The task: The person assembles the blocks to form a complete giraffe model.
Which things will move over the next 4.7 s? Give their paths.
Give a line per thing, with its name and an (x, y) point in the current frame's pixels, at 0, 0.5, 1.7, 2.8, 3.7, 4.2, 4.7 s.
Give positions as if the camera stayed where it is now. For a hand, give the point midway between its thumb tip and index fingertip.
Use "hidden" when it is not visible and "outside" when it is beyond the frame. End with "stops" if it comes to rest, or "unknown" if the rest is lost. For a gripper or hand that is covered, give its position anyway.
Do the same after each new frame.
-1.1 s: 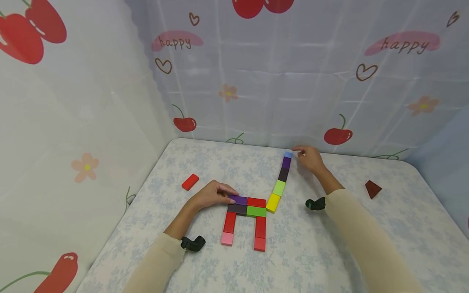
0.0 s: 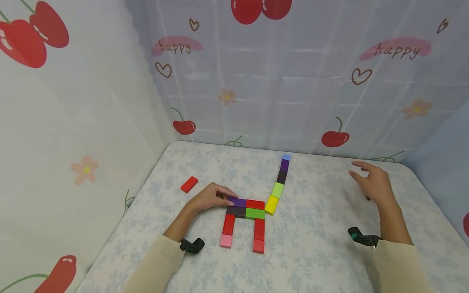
brown trapezoid block: (370, 190) (369, 191) (364, 190) (334, 175) (303, 159) (300, 159) (298, 159)
right hand: (354, 167) (374, 182) (370, 191) (340, 174) (306, 158) (303, 158) (302, 158)

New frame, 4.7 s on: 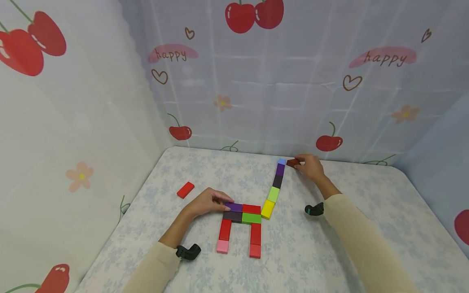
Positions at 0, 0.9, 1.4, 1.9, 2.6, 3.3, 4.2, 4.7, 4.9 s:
red rectangular block: (185, 190) (185, 190) (185, 190) (185, 190) (185, 190) hidden (188, 190) (197, 197) (202, 200)
left hand: (233, 206) (233, 206) (233, 206) (234, 207) (234, 206) (220, 192) (192, 190) (200, 198) (203, 201)
right hand: (297, 162) (298, 161) (305, 164) (285, 193) (272, 211) stops

